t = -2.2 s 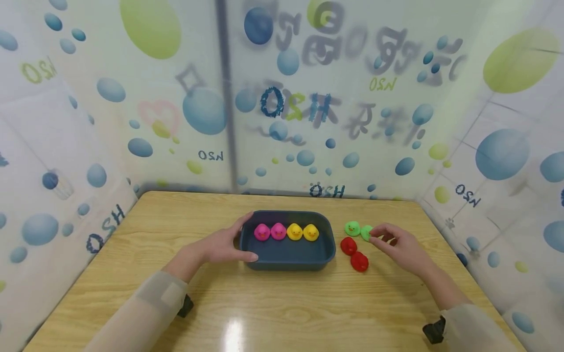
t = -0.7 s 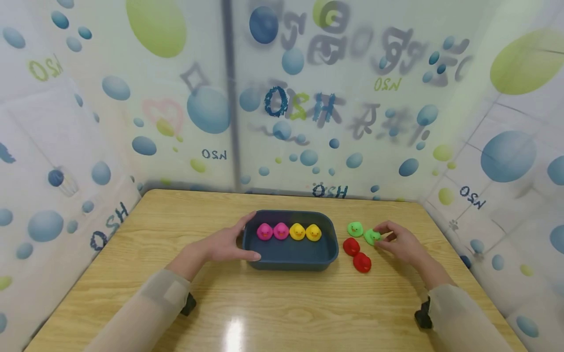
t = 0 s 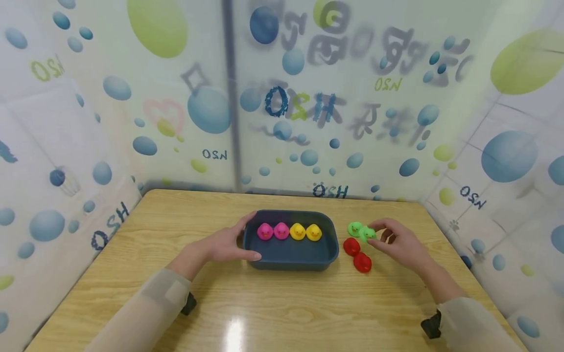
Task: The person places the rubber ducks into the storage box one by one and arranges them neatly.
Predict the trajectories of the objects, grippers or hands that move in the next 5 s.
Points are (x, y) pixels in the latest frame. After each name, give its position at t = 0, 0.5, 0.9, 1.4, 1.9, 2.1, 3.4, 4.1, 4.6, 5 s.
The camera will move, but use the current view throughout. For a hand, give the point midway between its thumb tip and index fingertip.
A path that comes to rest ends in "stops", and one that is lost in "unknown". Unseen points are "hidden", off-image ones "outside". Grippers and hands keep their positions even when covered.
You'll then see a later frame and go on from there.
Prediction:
green rubber duck: (367, 234) (334, 236) (308, 240) (282, 246) (267, 248) stops
right hand: (364, 235) (332, 238) (304, 242) (277, 246) (262, 248) (260, 248) (269, 242) (303, 245) (335, 249) (357, 253)

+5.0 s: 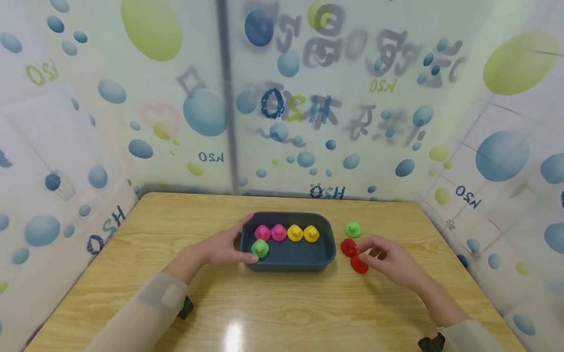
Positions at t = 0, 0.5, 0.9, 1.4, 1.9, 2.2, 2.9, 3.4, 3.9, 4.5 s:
green rubber duck: (352, 230) (352, 230) (352, 230) (353, 229) (358, 233) (360, 233) (361, 227) (338, 230) (312, 237) (287, 241)
right hand: (354, 254) (362, 247) (356, 234) (349, 231) (354, 235) (356, 235) (357, 227) (335, 231) (308, 238) (284, 241)

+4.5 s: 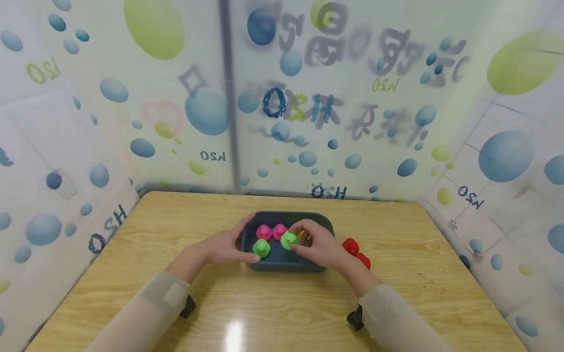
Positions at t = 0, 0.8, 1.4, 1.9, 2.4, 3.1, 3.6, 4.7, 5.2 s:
green rubber duck: (289, 241) (285, 250) (280, 250) stops
right hand: (286, 241) (280, 251) (278, 249) (278, 250) (277, 249) (284, 243) (314, 237) (362, 264) (361, 269)

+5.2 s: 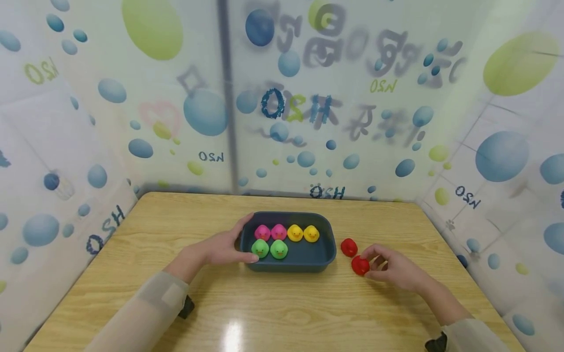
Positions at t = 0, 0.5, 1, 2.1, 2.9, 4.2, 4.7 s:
red rubber duck: (360, 265) (360, 267) (353, 253) (305, 241) (300, 250) stops
right hand: (359, 269) (357, 269) (349, 255) (301, 241) (295, 248) stops

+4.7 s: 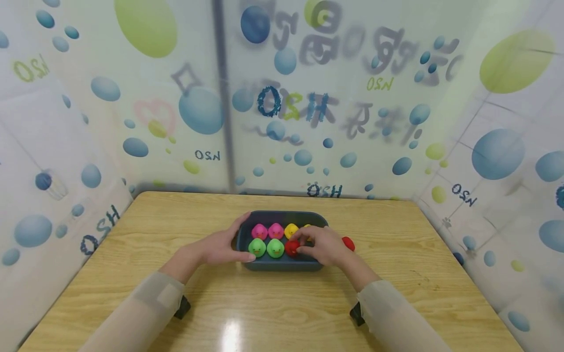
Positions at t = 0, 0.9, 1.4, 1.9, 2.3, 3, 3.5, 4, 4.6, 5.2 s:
red rubber duck: (348, 243) (348, 243) (348, 243) (348, 243) (346, 246) (348, 252) (350, 246) (340, 237) (321, 235) (311, 246)
right hand: (290, 247) (316, 238) (346, 247) (354, 248) (344, 246) (345, 254) (348, 248) (338, 241) (317, 236) (307, 246)

